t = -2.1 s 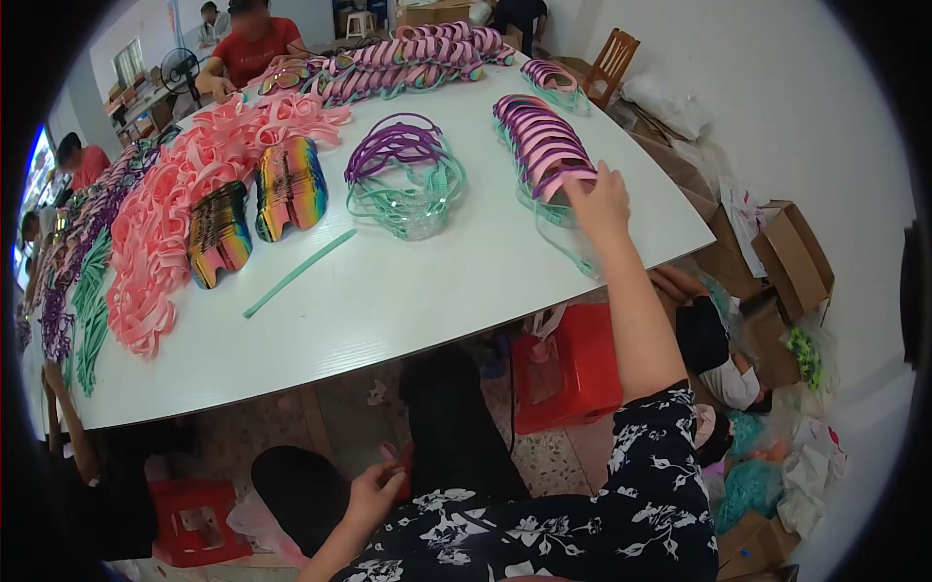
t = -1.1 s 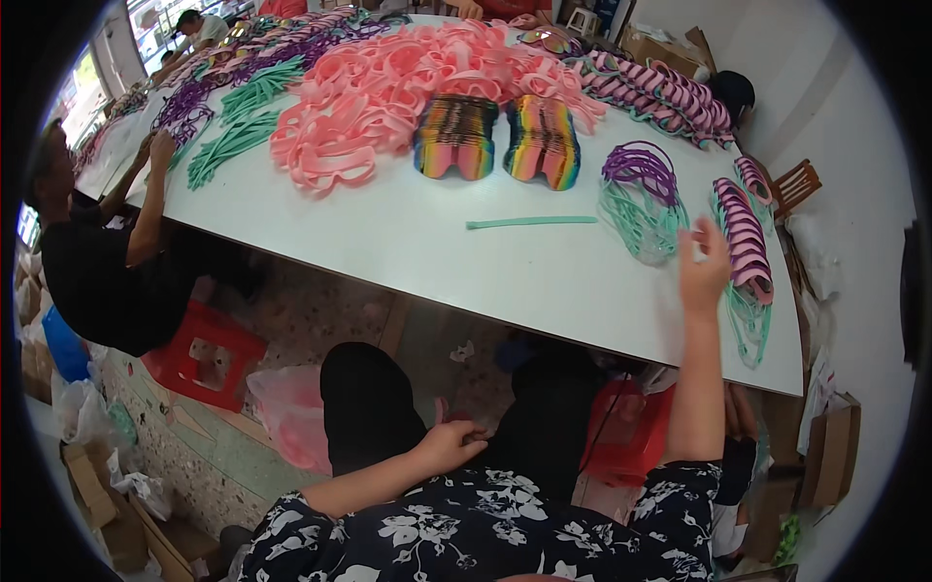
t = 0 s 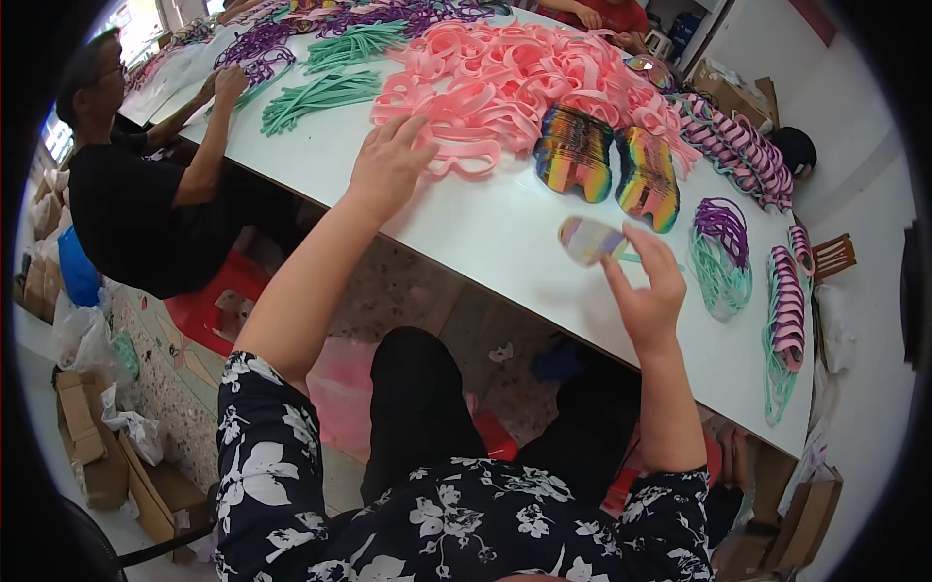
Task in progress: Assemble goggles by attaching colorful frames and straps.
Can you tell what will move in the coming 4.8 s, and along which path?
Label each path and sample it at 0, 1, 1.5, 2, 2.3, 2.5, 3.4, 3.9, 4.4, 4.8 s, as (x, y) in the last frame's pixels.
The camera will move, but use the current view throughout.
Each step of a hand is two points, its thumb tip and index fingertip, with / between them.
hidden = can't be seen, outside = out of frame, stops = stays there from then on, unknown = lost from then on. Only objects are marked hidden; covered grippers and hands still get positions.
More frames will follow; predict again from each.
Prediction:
rainbow mirrored lens: (600, 243) (582, 489) (550, 448) (552, 447) (550, 445) (547, 447) (564, 431) (560, 429) (547, 439) (537, 444)
pink silicone goggle gasket: (411, 134) (550, 442) (533, 424) (536, 432) (537, 433) (538, 431) (547, 432) (546, 420) (531, 433) (523, 444)
left hand: (410, 160)/(432, 141) (524, 389)/(544, 414) (531, 401)/(539, 403) (533, 409)/(538, 407) (533, 409)/(540, 408) (530, 411)/(535, 411) (548, 429)/(561, 406) (546, 444)/(553, 409) (527, 441)/(539, 413) (526, 457)/(528, 414)
right hand: (609, 261)/(629, 229) (590, 496)/(568, 466) (555, 462)/(572, 440) (555, 460)/(575, 437) (553, 458)/(574, 437) (551, 459)/(566, 439) (564, 445)/(575, 424) (556, 448)/(566, 428) (546, 455)/(562, 432) (536, 462)/(550, 438)

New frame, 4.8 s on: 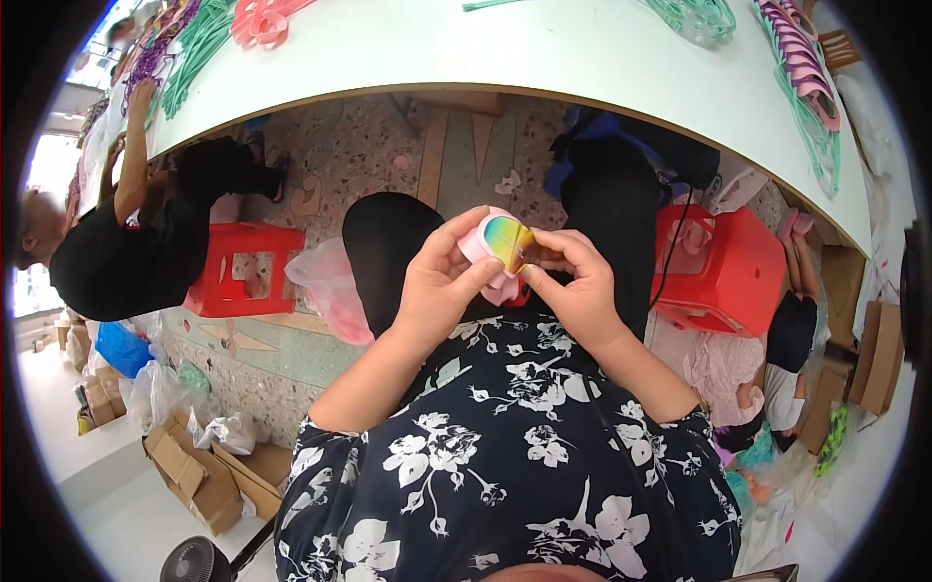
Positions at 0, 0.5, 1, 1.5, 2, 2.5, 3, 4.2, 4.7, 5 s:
rainbow mirrored lens: (510, 244) (500, 253) (499, 257) (495, 266) (494, 280) (498, 282) (487, 276) (506, 292) stops
pink silicone goggle gasket: (495, 250) (486, 249) (485, 253) (486, 265) (494, 284) (495, 284) (485, 282) (506, 295) stops
left hand: (498, 264)/(485, 209) (507, 289)/(488, 207) (507, 295)/(497, 231) (506, 302)/(507, 245) (493, 317)/(493, 250) (491, 313)/(489, 247) (483, 300)/(478, 237) (503, 317)/(502, 260) (497, 308)/(491, 259) (497, 308)/(488, 261)
right hand: (526, 271)/(532, 234) (519, 280)/(527, 243) (517, 282)/(526, 251) (517, 286)/(519, 255) (535, 284)/(516, 259) (533, 270)/(522, 266) (515, 320)/(518, 261) (528, 328)/(526, 272) (549, 252)/(522, 256) (575, 266)/(549, 269)

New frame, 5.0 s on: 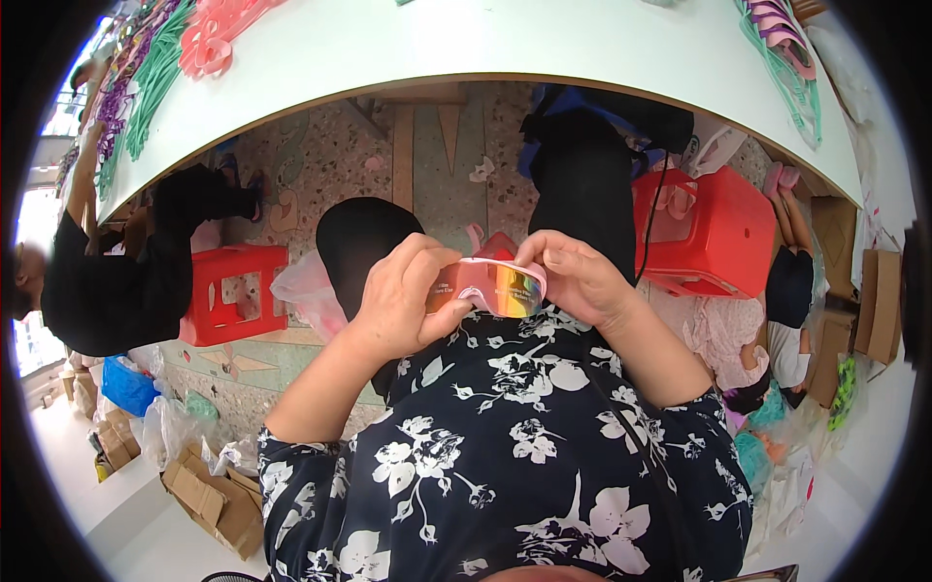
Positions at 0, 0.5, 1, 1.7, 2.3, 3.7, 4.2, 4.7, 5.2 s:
rainbow mirrored lens: (485, 285) (475, 274) (476, 250) (510, 210) (533, 227) (519, 231) (539, 263) (528, 266) (537, 231)
pink silicone goggle gasket: (484, 285) (475, 281) (479, 260) (510, 219) (533, 238) (519, 241) (537, 269) (525, 266) (525, 240)
left hand: (471, 305)/(455, 258) (454, 291)/(439, 253) (458, 274)/(435, 240) (503, 236)/(471, 211) (541, 264)/(499, 212) (510, 260)/(491, 214) (528, 286)/(516, 241) (513, 261)/(513, 226) (427, 223)/(436, 208)
right hand: (547, 252)/(520, 258) (560, 266)/(528, 261) (549, 262)/(526, 238) (547, 277)/(543, 205) (573, 233)/(550, 224) (558, 282)/(554, 277) (542, 287)/(540, 239) (519, 288)/(539, 239) (536, 264)/(559, 237)

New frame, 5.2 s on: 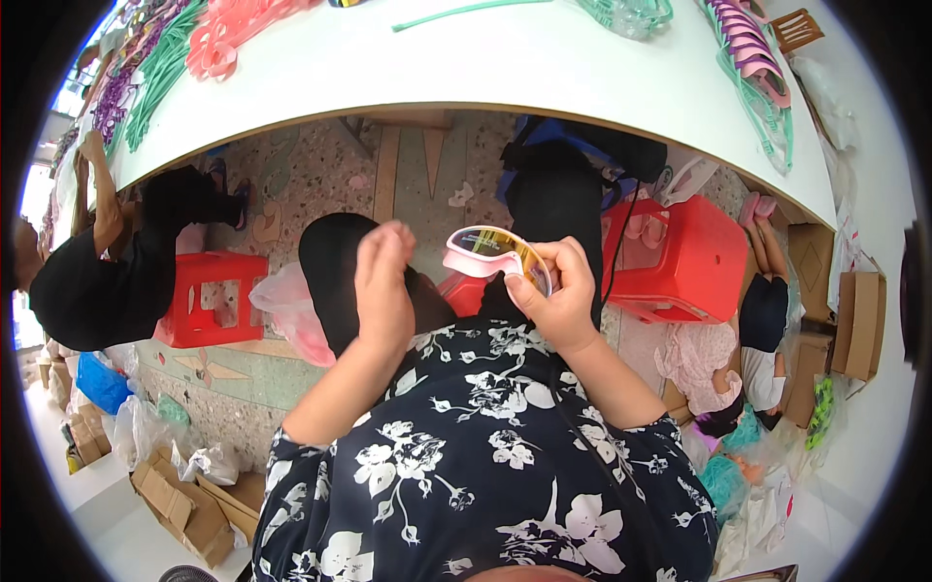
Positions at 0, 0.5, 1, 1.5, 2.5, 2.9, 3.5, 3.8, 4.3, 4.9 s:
rainbow mirrored lens: (505, 250) (485, 243) (496, 238) (478, 227) (469, 231) (469, 235) (487, 232) (496, 243) (495, 253) (478, 220)
pink silicone goggle gasket: (494, 259) (469, 248) (481, 244) (466, 234) (457, 238) (457, 242) (471, 243) (478, 255) (477, 263) (465, 229)
purple goggle frame with green strap: hidden hidden hidden outside outside outside (590, 186) (502, 249) (495, 259) (478, 227)
left hand: (404, 239)/(413, 226) (493, 252)/(501, 238) (502, 265)/(509, 249) (492, 250)/(496, 238) (486, 253)/(488, 245) (487, 257)/(487, 246) (500, 257)/(507, 239) (509, 266)/(519, 250) (510, 284)/(509, 251) (485, 228)/(491, 209)
right hand: (503, 281)/(526, 257) (476, 287)/(506, 258) (486, 260)/(495, 217) outside outside outside (623, 216)/(604, 211) (539, 253)/(533, 229) (529, 261)/(523, 243) (522, 254)/(516, 251)

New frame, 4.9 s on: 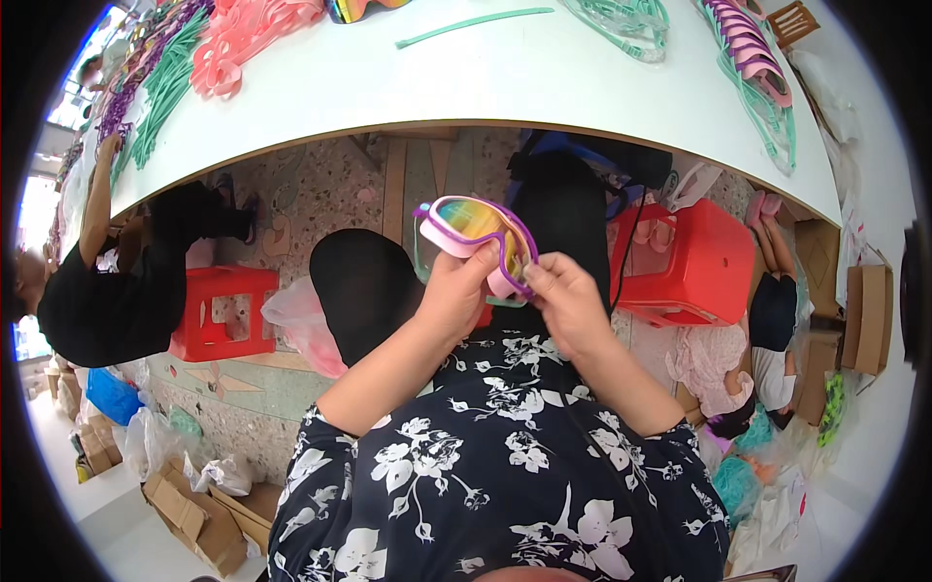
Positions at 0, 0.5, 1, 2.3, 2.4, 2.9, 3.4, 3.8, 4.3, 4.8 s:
rainbow mirrored lens: (488, 236) (558, 275) (552, 280) (561, 282) (559, 282) (556, 283) (567, 281) (573, 281) (553, 280) (558, 281)
pink silicone goggle gasket: (475, 244) (554, 275) (549, 279) (558, 283) (556, 283) (554, 284) (565, 282) (571, 281) (553, 281) (558, 282)
purple goggle frame with green strap: (488, 243) (558, 275) (556, 274) (564, 276) (562, 276) (559, 277) (570, 275) (574, 275) (554, 274) (560, 276)
left hand: (495, 244)/(500, 224) (553, 273)/(540, 229) (561, 262)/(559, 239) (552, 260)/(546, 235) (554, 263)/(548, 246) (544, 260)/(543, 252) (559, 257)/(557, 256) (563, 258)/(561, 258) (526, 296)/(524, 282) (542, 292)/(533, 280)
right hand: (531, 268)/(526, 265) (573, 252)/(571, 238) (582, 265)/(592, 243) (580, 266)/(575, 250) (576, 266)/(572, 249) (573, 272)/(568, 253) (588, 259)/(582, 258) (587, 252)/(591, 256) (560, 297)/(578, 277) (563, 302)/(580, 282)

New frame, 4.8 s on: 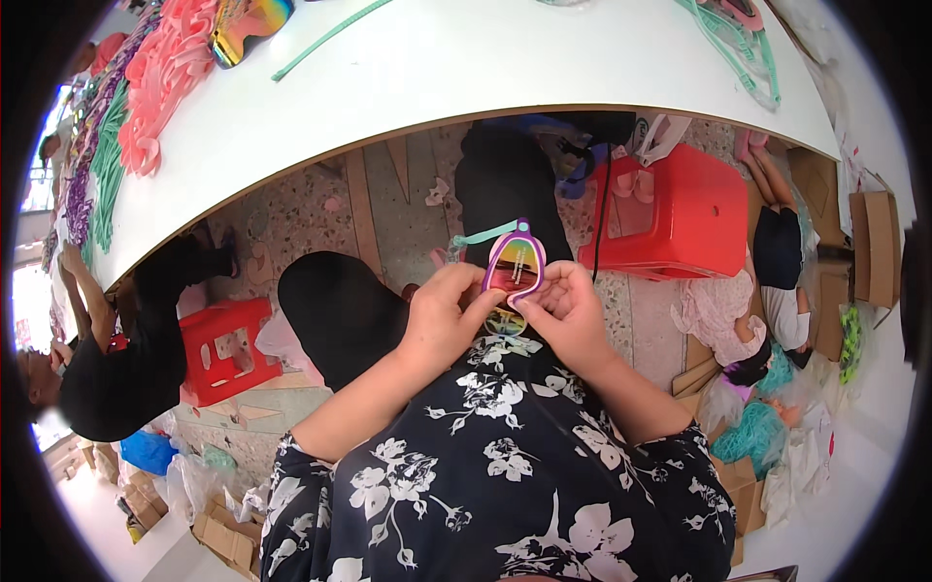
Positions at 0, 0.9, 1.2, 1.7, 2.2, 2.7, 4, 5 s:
rainbow mirrored lens: (513, 279) (483, 264) (503, 285) (524, 300) (534, 307) (534, 303) (525, 289) (522, 290)
pink silicone goggle gasket: (513, 281) (483, 264) (505, 285) (523, 295) (534, 305) (532, 303) (518, 291) (516, 293)
purple goggle frame with green strap: (514, 274) (482, 269) (499, 285) (524, 294) (535, 297) (535, 294) (525, 285) (523, 287)
left hand: (497, 295)/(484, 284) (433, 263)/(435, 253) (470, 256)/(476, 243) (507, 274)/(505, 256) (527, 283)/(522, 275) (528, 274)/(519, 274) (511, 306)/(496, 288) (508, 310)/(494, 274)
right hand: (521, 302)/(538, 276) (499, 307)/(529, 247) (496, 333)/(530, 264) (536, 269)/(535, 264) (546, 296)/(529, 281) (541, 286)/(535, 268) (522, 282)/(533, 247) (519, 278)/(531, 248)

